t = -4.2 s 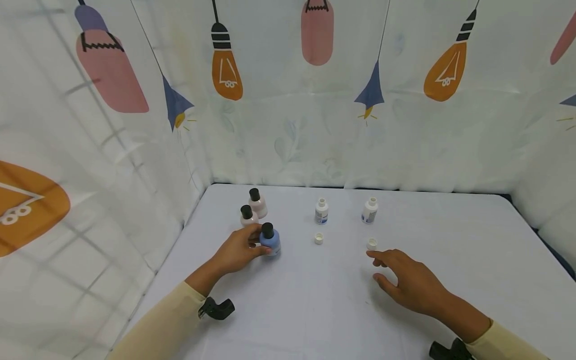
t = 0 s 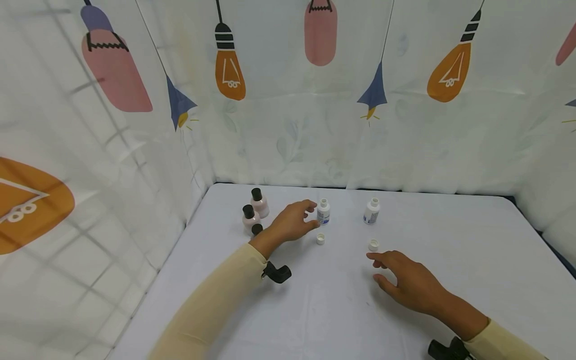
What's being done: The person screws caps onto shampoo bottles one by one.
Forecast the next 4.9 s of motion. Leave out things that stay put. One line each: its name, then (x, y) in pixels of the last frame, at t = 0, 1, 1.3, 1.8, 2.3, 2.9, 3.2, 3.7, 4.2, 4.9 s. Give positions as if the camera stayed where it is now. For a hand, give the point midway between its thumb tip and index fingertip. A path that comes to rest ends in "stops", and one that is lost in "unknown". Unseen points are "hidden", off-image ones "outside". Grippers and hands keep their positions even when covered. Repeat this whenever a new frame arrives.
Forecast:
small white bottle: (323, 212) (324, 211) (323, 211) (324, 212) (325, 215) (325, 230) (321, 237) (320, 257) (322, 270) (322, 271)
left hand: (310, 215) (313, 211) (316, 210) (316, 209) (318, 213) (318, 230) (314, 239) (313, 259) (315, 274) (314, 275)
right hand: (365, 271) (360, 272) (361, 272) (362, 272) (360, 272) (362, 268) (361, 263) (353, 256) (339, 252) (324, 246)

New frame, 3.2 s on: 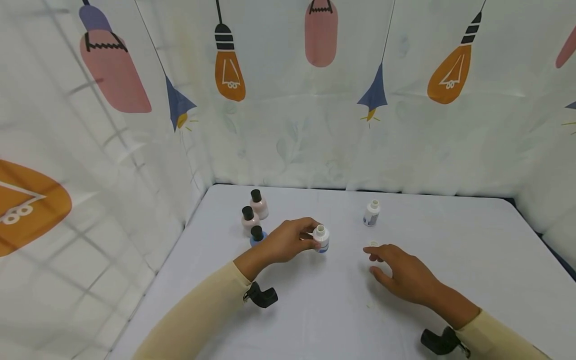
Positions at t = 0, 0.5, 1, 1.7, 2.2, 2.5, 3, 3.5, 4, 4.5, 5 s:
small white bottle: (321, 239) (320, 259) (322, 272) stops
white bottle cap: (320, 240) (320, 240) (320, 240) (320, 240) (320, 240) (321, 240) (321, 240) (327, 239) (333, 248) (339, 257) (340, 259)
left hand: (314, 241) (313, 261) (314, 276) stops
right hand: (361, 265) (353, 258) (339, 254) (324, 248) (318, 245) (315, 243) (312, 245) (319, 243) (326, 254) (333, 263) (333, 263)

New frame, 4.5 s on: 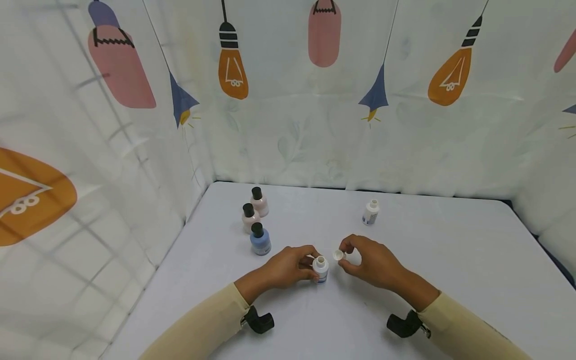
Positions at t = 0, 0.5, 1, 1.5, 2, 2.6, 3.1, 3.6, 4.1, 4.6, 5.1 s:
white bottle cap: (338, 255) (339, 256) (342, 255) (337, 255) (330, 255) (324, 258) stops
right hand: (332, 261) (332, 261) (332, 260) (327, 260) (327, 261) (317, 262) stops

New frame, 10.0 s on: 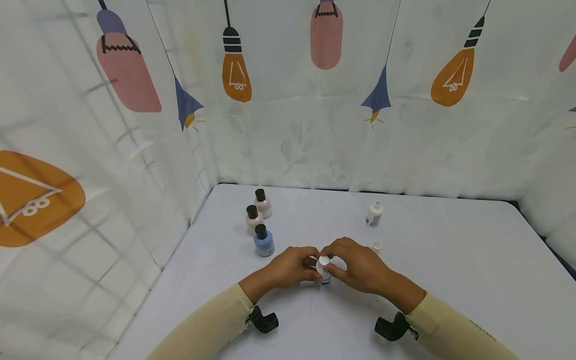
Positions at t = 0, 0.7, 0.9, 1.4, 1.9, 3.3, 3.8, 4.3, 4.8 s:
small white bottle: (325, 272) (324, 270) (325, 270) (318, 260) (312, 249) (317, 245) stops
white bottle cap: (324, 261) (324, 259) (324, 258) (316, 247) (310, 236) stops
left hand: (316, 275) (316, 271) (316, 270) (309, 259) (302, 246) (315, 229) (331, 224) (347, 226) (358, 225)
right hand: (315, 265) (324, 263) (329, 265) (340, 267) (347, 269) (366, 267) (372, 264) (377, 264) (380, 263)

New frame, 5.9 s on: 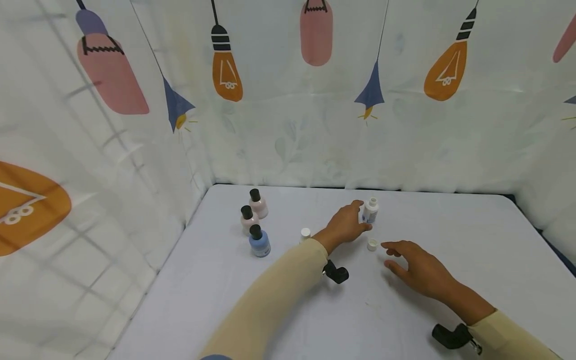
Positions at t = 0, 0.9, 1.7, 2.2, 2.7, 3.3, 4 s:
small white bottle: (371, 211) (371, 210) (371, 209) (374, 215) (366, 232) (359, 249) (347, 268)
left hand: (360, 215) (366, 209) (366, 206) (371, 215) (363, 233) (354, 252) (341, 273)
right hand: (378, 258) (378, 258) (378, 257) (374, 253) (370, 250) (366, 248) (364, 247)

